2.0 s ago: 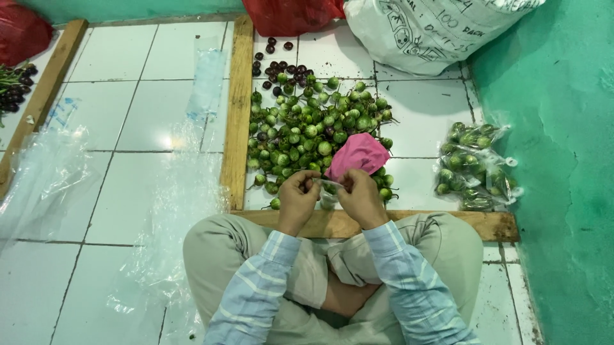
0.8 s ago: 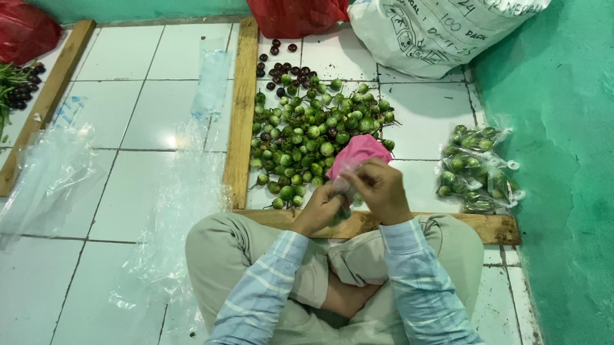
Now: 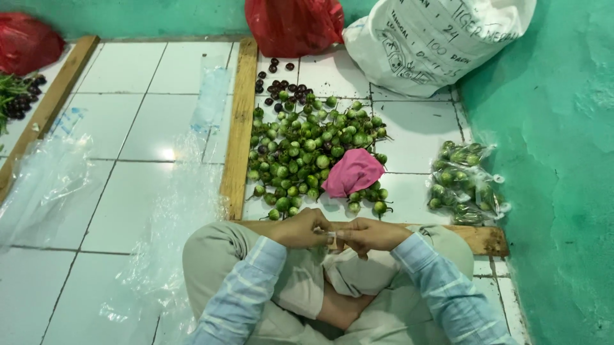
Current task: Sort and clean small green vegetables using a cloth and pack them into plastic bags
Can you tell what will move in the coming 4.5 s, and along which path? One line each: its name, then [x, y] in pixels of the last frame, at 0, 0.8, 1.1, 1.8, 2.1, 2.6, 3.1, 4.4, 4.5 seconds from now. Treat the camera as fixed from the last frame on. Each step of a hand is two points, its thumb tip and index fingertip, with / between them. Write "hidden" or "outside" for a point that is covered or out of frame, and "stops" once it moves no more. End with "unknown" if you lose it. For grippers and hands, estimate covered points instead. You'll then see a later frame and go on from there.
small clear plastic bag of green vegetables: [335, 241] [359, 237] [330, 207] [325, 203] [325, 202] [326, 204] [325, 204] [486, 168] [482, 165]
left hand: [332, 237]/[332, 241] [348, 210]/[352, 212] [324, 200]/[328, 199] [320, 201]/[323, 193] [323, 200]/[323, 196] [326, 200]/[324, 198] [327, 198]/[327, 197] [479, 183]/[466, 157] [474, 185]/[470, 163]
right hand: [335, 235]/[354, 254] [345, 211]/[335, 209] [330, 198]/[324, 193] [328, 204]/[326, 182] [329, 204]/[337, 182] [331, 203]/[335, 179] [332, 199]/[330, 194] [496, 164]/[504, 164] [488, 172]/[496, 167]

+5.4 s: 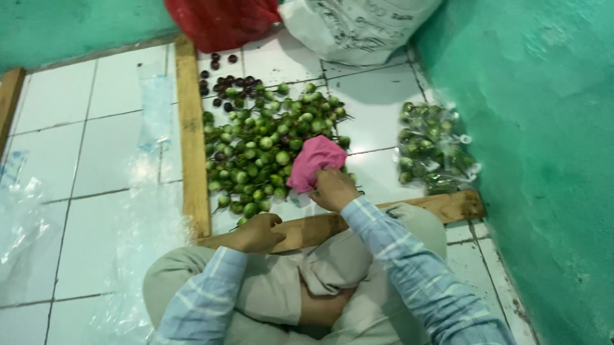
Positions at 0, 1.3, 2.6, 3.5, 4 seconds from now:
pink cloth: [316, 162] [359, 147] [351, 146] [305, 167] [301, 176]
left hand: [282, 235]/[280, 223] [274, 170]/[266, 153] [289, 154]/[275, 149] [286, 183]/[279, 163] [292, 190]/[289, 177]
right hand: [310, 196]/[317, 182] [350, 138]/[343, 129] [357, 132]/[325, 130] [298, 140]/[281, 167] [292, 165]/[292, 181]

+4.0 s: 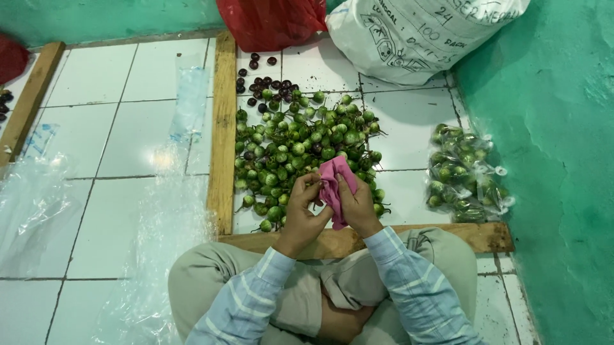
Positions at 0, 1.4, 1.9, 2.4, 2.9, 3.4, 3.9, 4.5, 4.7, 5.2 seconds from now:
pink cloth: [337, 187] [346, 180] [322, 188] [340, 183] [337, 186] [332, 189] [346, 185] [328, 193] [328, 194] [317, 184]
small round green eggplant: hidden [326, 197] [320, 193] [315, 190] [320, 194] [316, 195] [308, 183] hidden hidden hidden
left hand: [333, 201]/[333, 187] [338, 200]/[330, 177] [299, 182]/[316, 192] [307, 181]/[321, 190] [315, 184]/[328, 187] [309, 186]/[324, 192] [302, 179]/[312, 177] [321, 192]/[321, 187] [320, 191]/[320, 189] [311, 188]/[309, 187]
right hand: [336, 176]/[333, 191] [342, 173]/[342, 183] [324, 192]/[320, 168] [330, 179]/[338, 173] [326, 186]/[340, 170] [319, 197]/[328, 160] [337, 180]/[344, 169] [318, 186]/[316, 176] [319, 182]/[316, 183] [312, 195]/[315, 167]

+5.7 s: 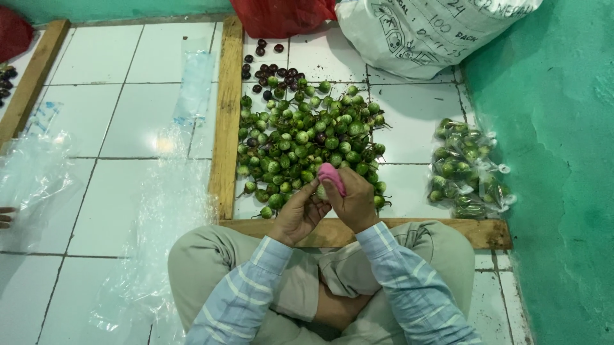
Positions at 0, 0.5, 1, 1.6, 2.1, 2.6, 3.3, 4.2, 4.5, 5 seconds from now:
pink cloth: [331, 178] [329, 175] [349, 171] [328, 180] [378, 171] [396, 164] [404, 162] [351, 164] [334, 186] [330, 172]
small round green eggplant: [323, 191] [315, 190] [322, 201] [316, 215] [313, 224] [316, 231] hidden [313, 234] stops
left hand: [316, 182]/[322, 186] [335, 195]/[321, 168] [335, 209]/[318, 170] [323, 186]/[319, 184] [322, 226]/[307, 225] [323, 232]/[308, 230] [357, 202]/[352, 190] [333, 168]/[335, 170] [328, 185]/[329, 187] [321, 178]/[322, 183]
right hand: [324, 180]/[326, 180] [318, 185]/[338, 149] [338, 167]/[342, 167] [320, 186]/[326, 186] [393, 148]/[379, 163] [423, 143]/[405, 156] [438, 143]/[422, 137] [372, 156]/[359, 150] [330, 176]/[330, 182] [333, 168]/[325, 168]

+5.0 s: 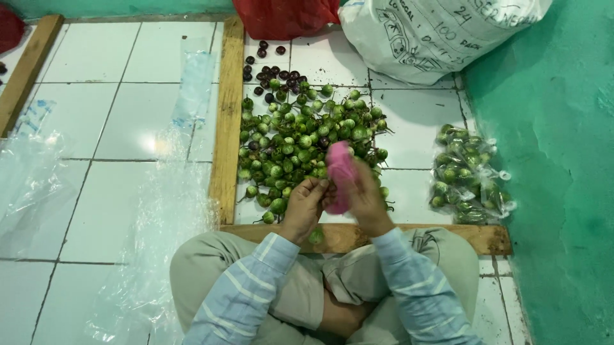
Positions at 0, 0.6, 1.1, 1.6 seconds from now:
pink cloth: [340, 175] [345, 186] [352, 193] [340, 197]
right hand: [342, 172]/[333, 171] [358, 178]/[344, 163] [370, 169]/[350, 178] [337, 184]/[340, 191]

